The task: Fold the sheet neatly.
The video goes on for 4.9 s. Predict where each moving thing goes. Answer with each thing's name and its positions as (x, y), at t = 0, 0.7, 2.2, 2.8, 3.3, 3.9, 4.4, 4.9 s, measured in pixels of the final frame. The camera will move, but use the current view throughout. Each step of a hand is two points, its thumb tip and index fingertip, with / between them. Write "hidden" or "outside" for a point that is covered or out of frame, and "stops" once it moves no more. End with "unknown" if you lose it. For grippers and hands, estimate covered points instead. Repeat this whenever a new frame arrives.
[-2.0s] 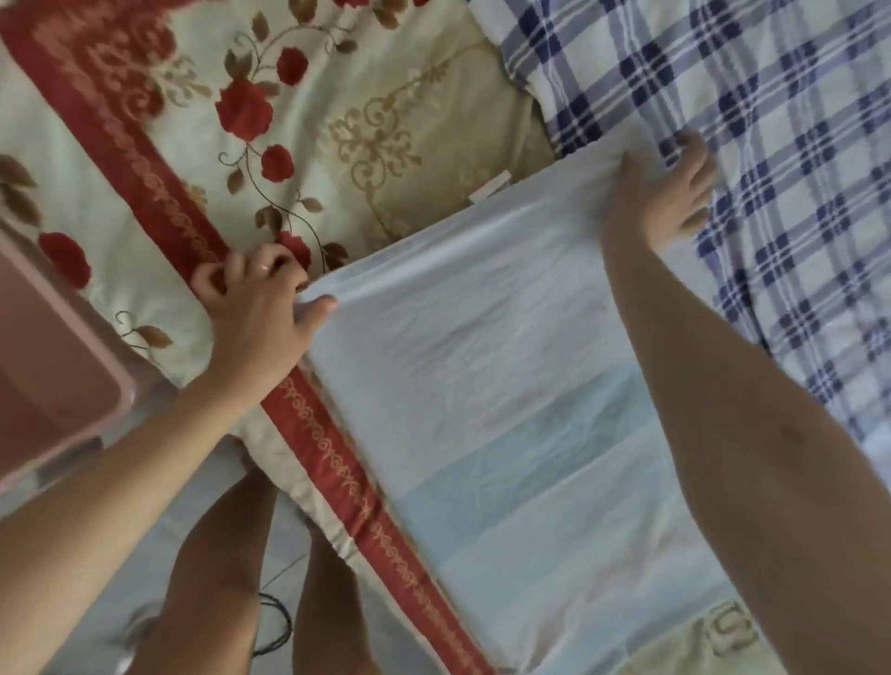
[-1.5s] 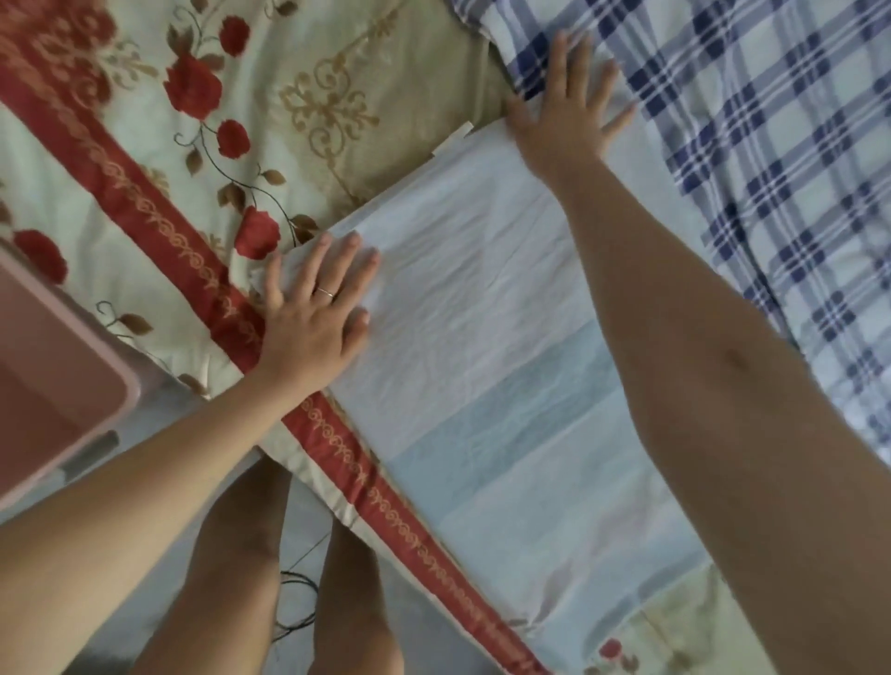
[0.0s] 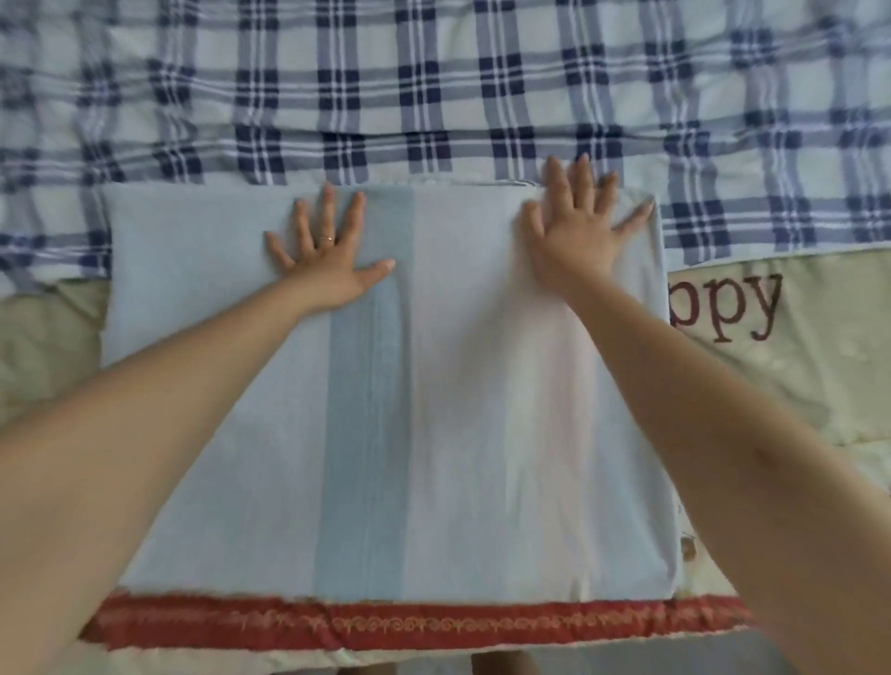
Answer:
light blue striped sheet: (394, 392) (379, 376) (193, 399) (207, 398) (198, 396) (209, 387) (219, 386) (237, 367)
left hand: (393, 260)/(357, 191) (371, 312)/(361, 260) (106, 451)/(137, 443) (112, 403)/(87, 388) (83, 372)/(77, 392) (86, 226)/(59, 196) (161, 238)/(169, 199) (204, 375)/(209, 315)
right hand: (539, 198)/(564, 153) (539, 370)/(522, 329) (115, 530)/(158, 439) (288, 297)/(284, 223) (262, 174)/(274, 183) (261, 152)/(320, 182) (185, 269)/(178, 214) (272, 328)/(275, 274)

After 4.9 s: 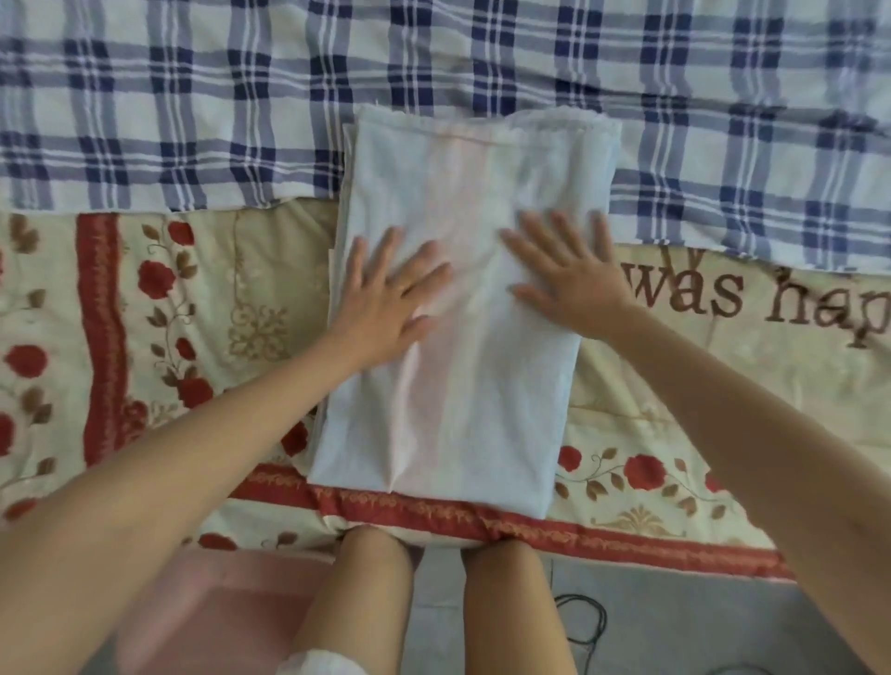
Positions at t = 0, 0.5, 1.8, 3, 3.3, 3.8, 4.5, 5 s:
light blue striped sheet: (462, 309) (459, 295) (451, 323) (459, 309) (467, 298) (467, 264) (456, 354) (459, 353)
left hand: (430, 311)/(440, 256) (349, 432)/(342, 397) (380, 440)/(374, 390) (319, 334)/(381, 318) (317, 347)/(387, 324) (341, 265)/(355, 263) (371, 408)/(366, 391) (366, 324)/(365, 298)
right hand: (508, 280)/(508, 226) (422, 506)/(421, 432) (503, 291)/(523, 237) (555, 381)/(504, 356) (539, 402)/(501, 368) (568, 346)/(531, 336) (577, 365)/(579, 365) (560, 318)/(578, 307)

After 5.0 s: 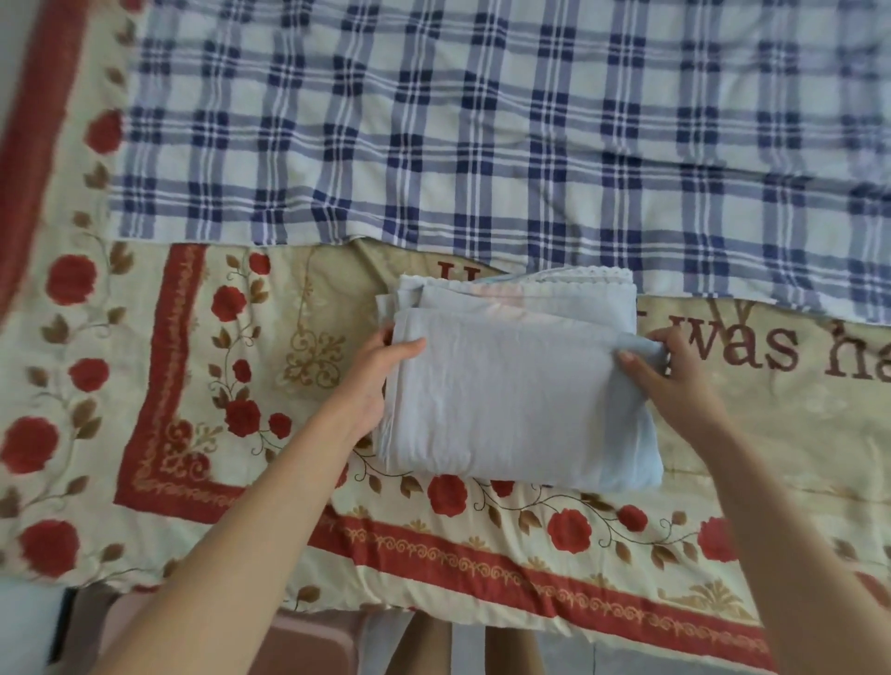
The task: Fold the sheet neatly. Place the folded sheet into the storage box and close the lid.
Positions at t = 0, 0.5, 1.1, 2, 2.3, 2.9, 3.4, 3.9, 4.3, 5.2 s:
light blue striped sheet: (518, 383) (513, 384) (510, 362) (509, 351) (507, 358) (411, 483) outside outside outside outside
left hand: (430, 346)/(428, 324) (442, 340)/(441, 306) (412, 283)/(397, 284) (512, 360)/(515, 298) (429, 410)/(388, 367) (364, 623)/(373, 603) outside outside outside outside
right hand: (620, 351)/(636, 344) (627, 323)/(638, 343) (607, 255)/(616, 270) (540, 309)/(554, 253) (580, 345)/(630, 343) (472, 532)/(469, 526) outside outside outside outside

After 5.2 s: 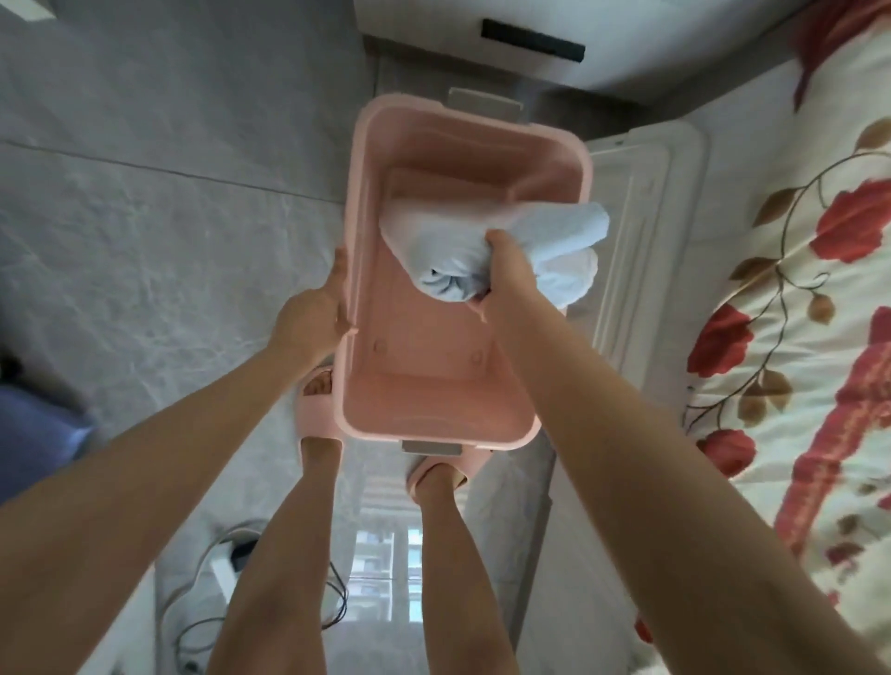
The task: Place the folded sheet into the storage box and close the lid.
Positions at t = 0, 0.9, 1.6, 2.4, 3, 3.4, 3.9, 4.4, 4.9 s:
light blue striped sheet: (487, 250) (442, 293) (442, 293) (442, 293) hidden hidden hidden hidden hidden
white plastic box lid: (640, 250) (640, 250) (622, 270) (865, 293) (470, 292) (463, 272) (466, 276) (462, 277) (456, 280)
left hand: (349, 321)/(337, 239) (349, 326)/(334, 249) (347, 323)/(337, 247) (483, 363)/(444, 317) (381, 351)/(336, 326) (369, 348)/(342, 326) (372, 372)/(346, 343) (399, 337)/(336, 253) (426, 325)/(365, 207)
right hand: (473, 231)/(476, 253) (560, 311)/(576, 270) (598, 362)/(648, 332) outside (568, 352)/(571, 337) (537, 347)/(559, 333) (534, 373)/(549, 349) (529, 326)/(574, 275) (493, 180)/(510, 82)

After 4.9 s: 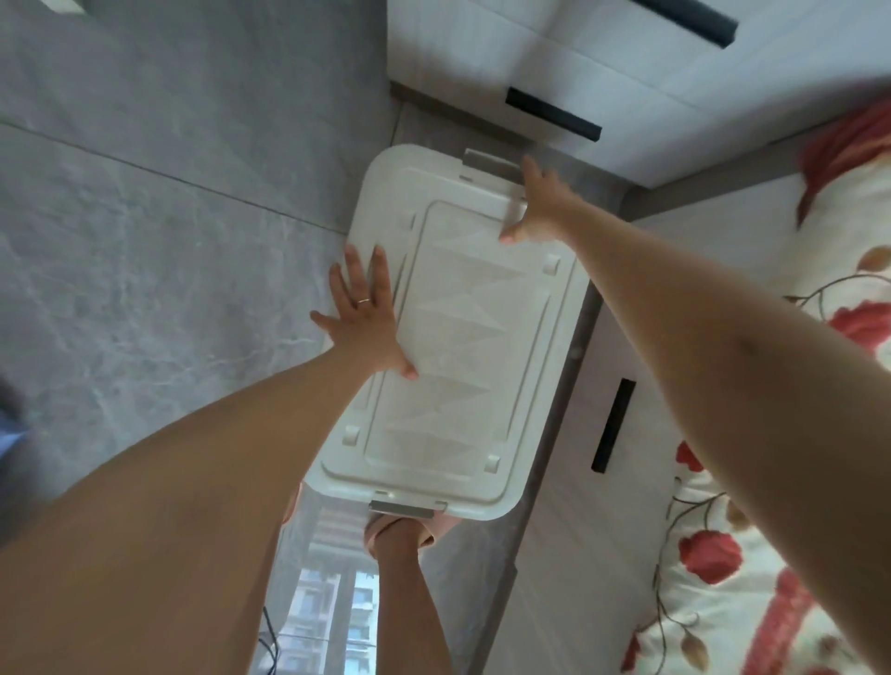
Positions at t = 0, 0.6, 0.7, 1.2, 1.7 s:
right hand: (502, 240)/(530, 151) (508, 188)/(491, 155) (510, 190)/(492, 153) (394, 492)/(399, 507) (406, 476)/(411, 497)

